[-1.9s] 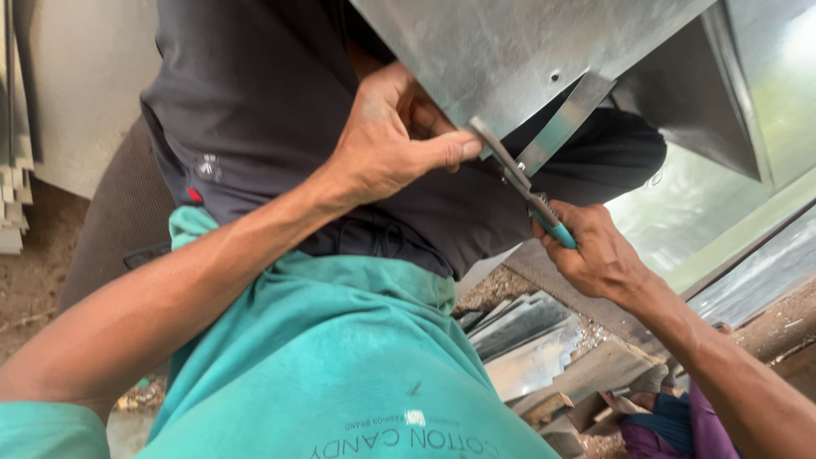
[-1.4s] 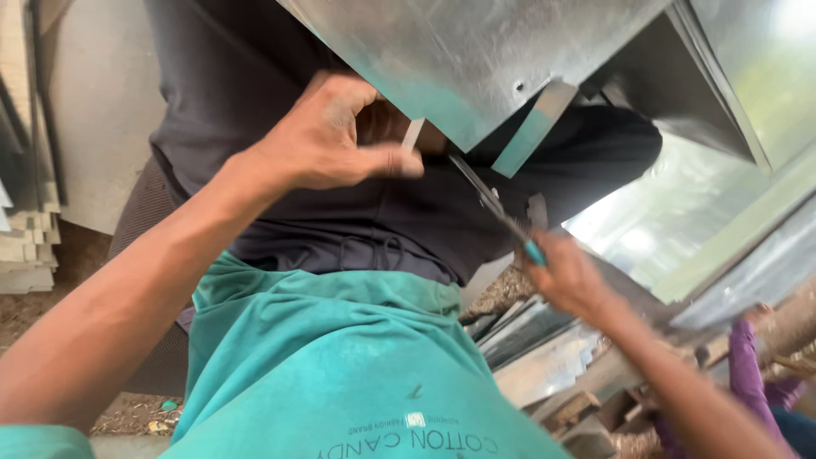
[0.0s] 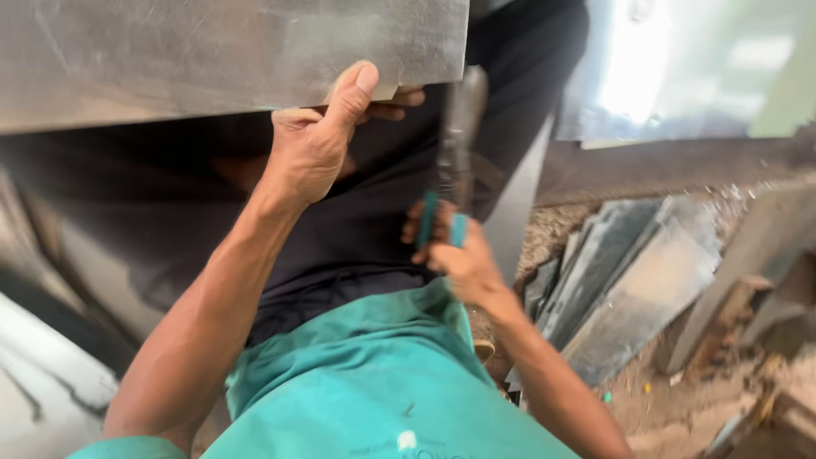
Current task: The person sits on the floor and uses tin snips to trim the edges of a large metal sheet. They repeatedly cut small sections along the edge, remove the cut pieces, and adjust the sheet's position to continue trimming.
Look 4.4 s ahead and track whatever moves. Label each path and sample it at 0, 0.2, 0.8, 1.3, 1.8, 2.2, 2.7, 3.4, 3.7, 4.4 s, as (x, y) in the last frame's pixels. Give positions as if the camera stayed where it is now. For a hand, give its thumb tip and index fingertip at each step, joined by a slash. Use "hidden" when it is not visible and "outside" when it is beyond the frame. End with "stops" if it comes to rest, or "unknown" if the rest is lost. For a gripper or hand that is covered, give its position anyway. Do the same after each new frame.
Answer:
tin snips with teal handles: (450, 172) (446, 166) (471, 198) (432, 143) (453, 133) (427, 143) (492, 138) (464, 123) (475, 158) (329, 120)
large galvanized metal sheet: (236, 54) (283, 67) (268, 69) (246, 89) (219, 82) (209, 85) (186, 97) (244, 32) (165, 56) (121, 114)
left hand: (361, 87)/(386, 79) (401, 76)/(429, 73) (50, 111)/(91, 102) (285, 100)/(328, 96) (359, 68)/(372, 48) (408, 68)/(416, 51) (421, 18)/(438, 36) outside/(21, 128) outside (170, 150)/(200, 136)
right hand: (439, 254)/(416, 219) (432, 246)/(416, 221) (465, 256)/(453, 254) (475, 221)/(451, 195) (456, 227)/(434, 193) (394, 239)/(389, 229) (516, 207)/(517, 193) (458, 196)/(451, 187) (447, 203)/(432, 200) (401, 172)/(377, 155)

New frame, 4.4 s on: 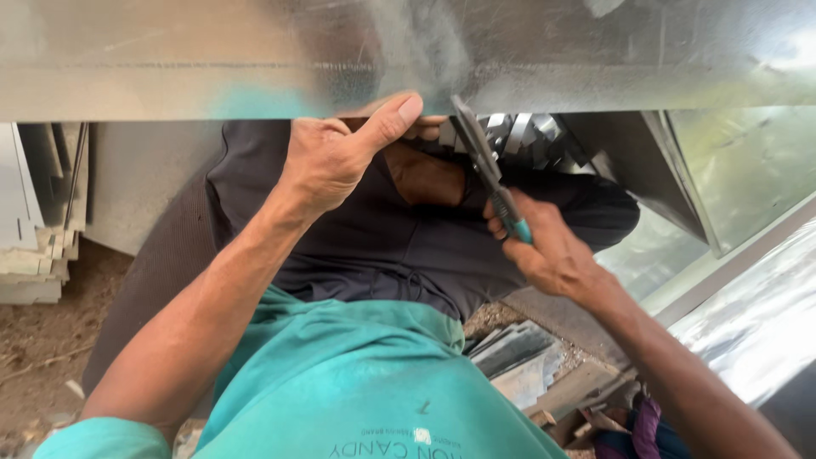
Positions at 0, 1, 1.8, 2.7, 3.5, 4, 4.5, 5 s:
tin snips with teal handles: (488, 172) (507, 192) (507, 320) (507, 320) (507, 320) (507, 320) (507, 320) (427, 293)
large galvanized metal sheet: (383, 54) (338, 68) (337, 44) (345, 32) (532, 81) (499, 110) (500, 126) (561, 133)
small notched metal template: (541, 276) (541, 276) hidden (547, 274) (548, 260) (629, 206) (569, 240) (521, 268)
left hand: (404, 116)/(410, 114) (471, 165)/(490, 147) (499, 138)/(523, 115) (246, 92)/(221, 97) (572, 164)/(539, 181) (528, 198)/(500, 216) (534, 208)/(513, 210) (547, 201)/(532, 203)
right hand: (512, 246)/(493, 218) (439, 248)/(440, 237) (513, 283)/(509, 277) (547, 264)/(563, 255) (542, 260)/(538, 250) (629, 256)/(634, 237) (506, 271)/(522, 249) (421, 337)/(441, 327)

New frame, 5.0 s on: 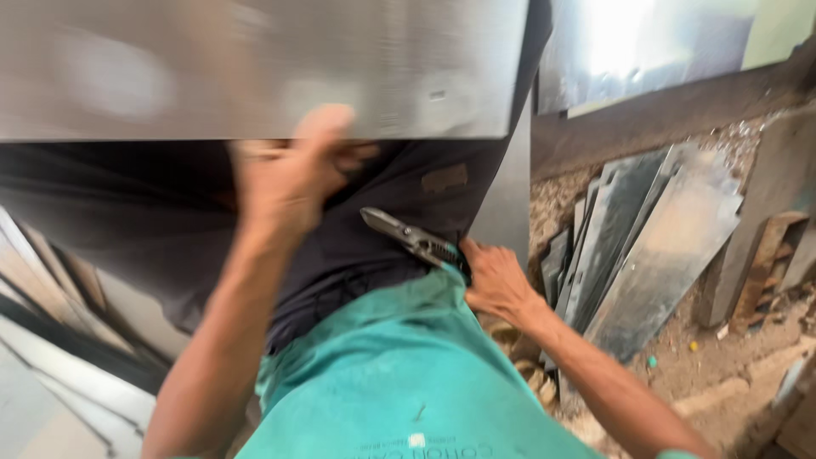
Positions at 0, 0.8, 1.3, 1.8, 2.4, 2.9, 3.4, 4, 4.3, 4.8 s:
tin snips with teal handles: (423, 244) (465, 175) (457, 229) (316, 190) (313, 191) (281, 188) (281, 181) (446, 182) (340, 162) (249, 153)
large galvanized metal sheet: (268, 66) (314, 66) (288, 73) (162, 32) (151, 62) (151, 103) (128, 51) (154, 37) (88, 33) (52, 85)
rectangular metal offcut: hidden hidden hidden hidden hidden (206, 197) (136, 208) hidden hidden hidden
left hand: (338, 117)/(341, 128) (432, 125)/(427, 114) (332, 150)/(328, 146) (195, 196)/(209, 203) (197, 207)/(213, 212) (222, 220)/(234, 222) (131, 228)/(102, 225) (245, 192)/(246, 163) (99, 200)/(129, 197) (70, 259)/(85, 243)
right hand: (461, 277)/(472, 255) (459, 249)/(440, 232) (480, 265)/(472, 259) (385, 239)/(350, 214) (365, 227)/(356, 220) (334, 221)/(338, 217) (337, 215)/(341, 211) (466, 229)/(455, 228) (395, 179)/(383, 177) (323, 157)/(308, 153)

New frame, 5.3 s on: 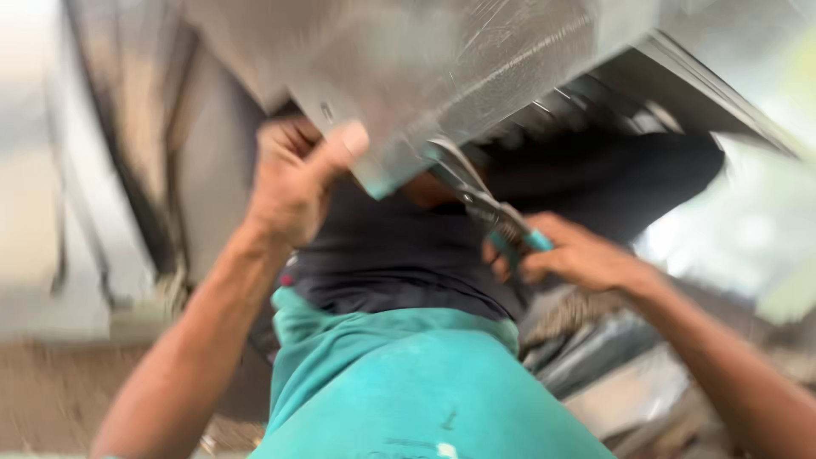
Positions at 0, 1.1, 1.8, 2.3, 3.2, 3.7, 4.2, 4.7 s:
tin snips with teal handles: (487, 207) (556, 253) (497, 220) (509, 238) (528, 300) stops
large galvanized metal sheet: (427, 66) (514, 112) (476, 90) (473, 63) outside hidden hidden hidden
thin metal strip: hidden hidden (509, 169) (507, 147) (404, 139) stops
left hand: (355, 129)/(356, 131) (582, 212)/(575, 201) (446, 187)/(443, 179) (521, 165)/(497, 153) outside outside outside (551, 53)/outside
right hand: (517, 272)/(480, 253) (500, 289)/(491, 279) (515, 277)/(497, 256) (523, 287)/(523, 274) outside (677, 208)/(688, 188) outside (737, 118)/outside

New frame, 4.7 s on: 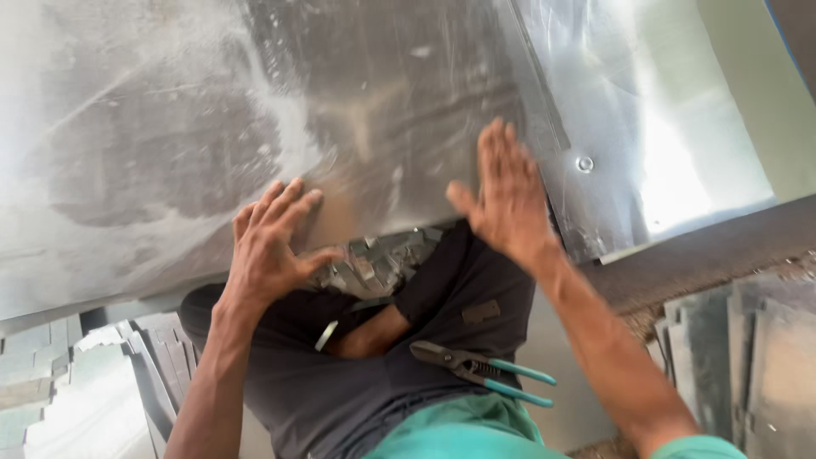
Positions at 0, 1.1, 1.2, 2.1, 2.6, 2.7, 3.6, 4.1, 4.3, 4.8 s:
tin snips with teal handles: (474, 368) (474, 368) (474, 368) (474, 368) (474, 368) (474, 368) (474, 368) (474, 368) (474, 368) (523, 380)
large galvanized metal sheet: (268, 128) (155, 124) (201, 107) (354, 234) (380, 242) (380, 247) (379, 261) (376, 263) (380, 268) (338, 297)
left hand: (333, 252)/(318, 194) (277, 150)/(299, 85) (282, 155)/(307, 110) (412, 276)/(458, 238) (450, 268)/(495, 236) (453, 272)/(494, 237) (461, 278)/(495, 235) (452, 269)/(492, 234) (507, 332)/(507, 301) (361, 349)/(352, 326)
right hand: (460, 187)/(492, 134) outside (526, 89)/(558, 40) (501, 336)/(498, 315) (539, 258)/(541, 247) (490, 263)/(498, 257) (492, 275)/(497, 271) (540, 258)/(541, 259) (537, 335)/(541, 319) (568, 404)/(558, 399)

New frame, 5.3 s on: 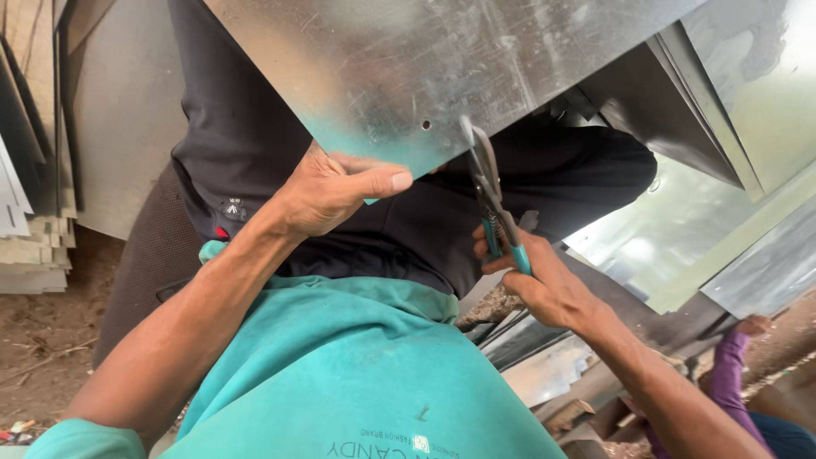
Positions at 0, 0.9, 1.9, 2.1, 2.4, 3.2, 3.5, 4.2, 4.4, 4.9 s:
tin snips with teal handles: (493, 204) (570, 262) (580, 237) (574, 237) (573, 235) (578, 234) (560, 228) (496, 233) (472, 208) (505, 222)
large galvanized metal sheet: (427, 70) (528, 91) (548, 118) (562, 118) (546, 93) (607, 97) (611, 97) (484, 78) (470, 78) (481, 89)
left hand: (393, 186)/(400, 181) (529, 183)/(527, 167) (524, 204)/(522, 193) (538, 203)/(534, 199) (523, 213)/(523, 204) (569, 188)/(564, 182) (572, 187)/(569, 179) (428, 156)/(429, 126) (426, 157)/(426, 117) (444, 161)/(440, 101)
right hand: (510, 284)/(478, 233) (467, 317)/(453, 268) (477, 270)/(470, 258) (475, 260)/(464, 252) (474, 260)/(464, 247) (473, 254)/(474, 221) (456, 245)/(448, 234) (496, 302)/(475, 259) (511, 282)/(486, 239) (535, 284)/(512, 242)

